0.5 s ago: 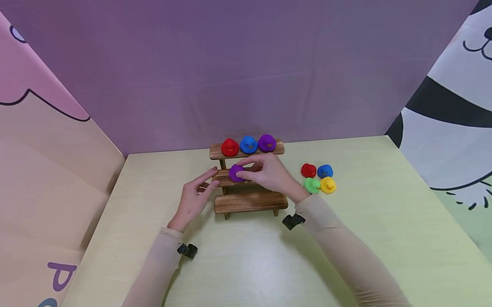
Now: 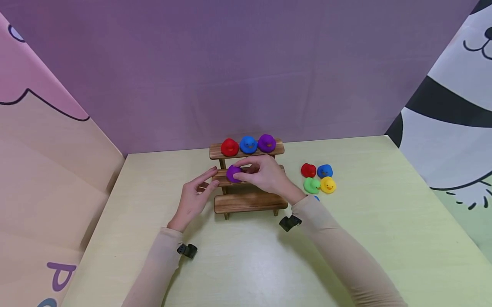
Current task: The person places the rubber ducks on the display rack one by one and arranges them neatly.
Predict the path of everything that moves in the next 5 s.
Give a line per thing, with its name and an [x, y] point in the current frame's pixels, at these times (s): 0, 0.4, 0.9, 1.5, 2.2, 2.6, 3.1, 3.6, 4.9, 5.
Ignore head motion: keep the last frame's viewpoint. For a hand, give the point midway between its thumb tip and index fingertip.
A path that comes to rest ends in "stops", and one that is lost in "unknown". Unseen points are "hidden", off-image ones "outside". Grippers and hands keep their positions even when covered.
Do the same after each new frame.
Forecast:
blue rubber duck: [317, 199] [317, 199] [317, 199] [317, 199] [317, 199] [311, 204] [311, 204] [310, 203] [306, 185] [305, 184]
right hand: [244, 171] [251, 170] [276, 169] [303, 177] [317, 194] [317, 199] [317, 200] [318, 199] [314, 182] [312, 180]

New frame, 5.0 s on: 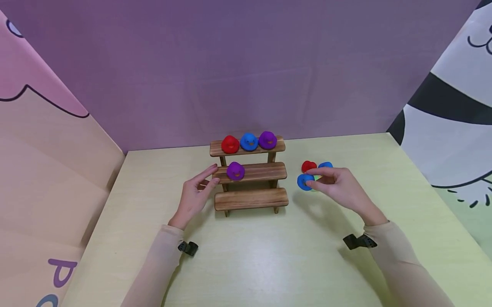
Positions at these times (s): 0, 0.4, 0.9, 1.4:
blue rubber duck: [306, 182] [294, 175] [276, 171] [262, 171]
right hand: [313, 178] [301, 172] [285, 168] [271, 167]

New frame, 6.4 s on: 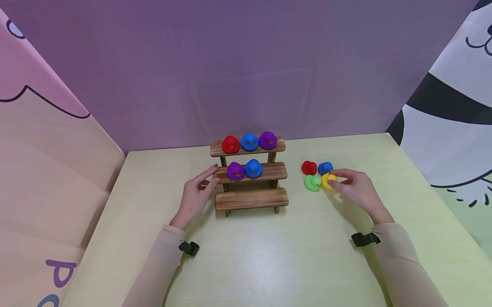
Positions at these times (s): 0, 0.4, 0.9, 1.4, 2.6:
yellow rubber duck: [328, 181] [329, 178] [324, 175] [312, 172] [283, 167]
right hand: [334, 176] [335, 173] [330, 171] [319, 168] [291, 164]

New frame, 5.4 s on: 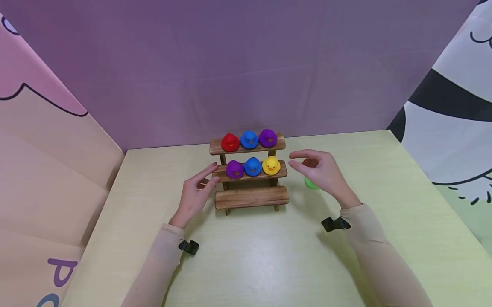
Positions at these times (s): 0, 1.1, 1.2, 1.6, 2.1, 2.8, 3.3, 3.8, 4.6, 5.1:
blue rubber duck: hidden [325, 167] [325, 167] [325, 167] [325, 168] [325, 167] [326, 166] [320, 164] [294, 181] [276, 191]
right hand: [297, 160] [332, 159] [332, 160] [333, 162] [333, 163] [333, 163] [334, 161] [328, 160] [304, 177] [287, 188]

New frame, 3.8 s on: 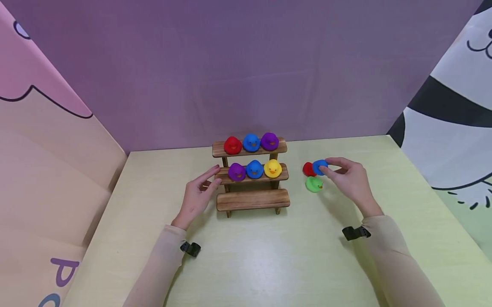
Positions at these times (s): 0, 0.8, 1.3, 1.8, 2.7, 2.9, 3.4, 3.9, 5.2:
blue rubber duck: [321, 167] [296, 183] [278, 194] [257, 198] [238, 199] stops
right hand: [329, 163] [305, 180] [289, 190] [267, 195] [248, 197] [248, 197] [255, 196] [271, 194] [329, 175]

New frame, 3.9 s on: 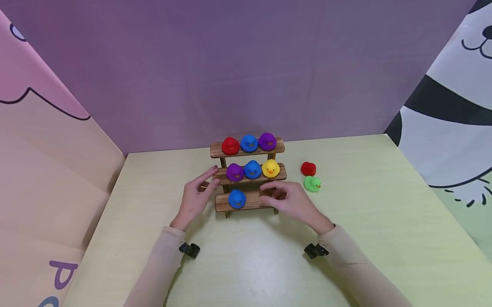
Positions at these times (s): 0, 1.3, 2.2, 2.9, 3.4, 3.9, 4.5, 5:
right hand: [269, 194] [327, 174] [323, 180] [320, 181] stops

